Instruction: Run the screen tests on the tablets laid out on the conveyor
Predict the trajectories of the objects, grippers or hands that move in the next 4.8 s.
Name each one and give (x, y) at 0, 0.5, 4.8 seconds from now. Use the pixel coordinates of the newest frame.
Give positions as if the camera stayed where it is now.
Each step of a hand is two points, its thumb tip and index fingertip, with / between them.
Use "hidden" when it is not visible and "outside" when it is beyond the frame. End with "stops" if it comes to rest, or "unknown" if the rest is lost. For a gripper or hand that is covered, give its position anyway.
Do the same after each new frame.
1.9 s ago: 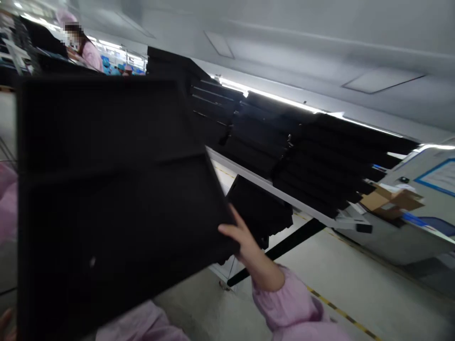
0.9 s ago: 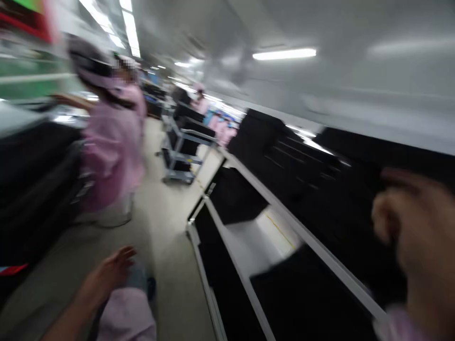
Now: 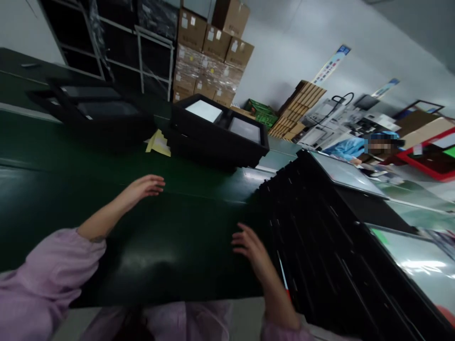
left hand: (164, 180)/(164, 180) (179, 98)/(178, 109) outside
right hand: (243, 228)/(239, 224) (265, 135)/(257, 146) unknown

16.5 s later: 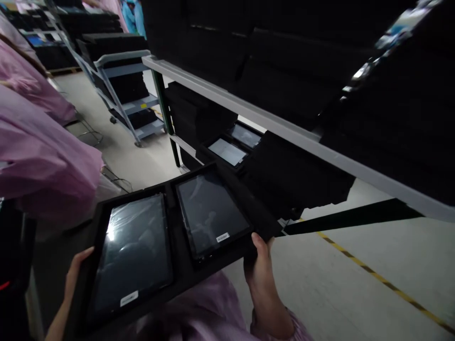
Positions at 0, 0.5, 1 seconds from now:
black tray with two dark tablets: (173, 237) (179, 153) (199, 151)
right hand: (253, 229)/(263, 216) (238, 135)/(244, 136) (214, 167)/(211, 168)

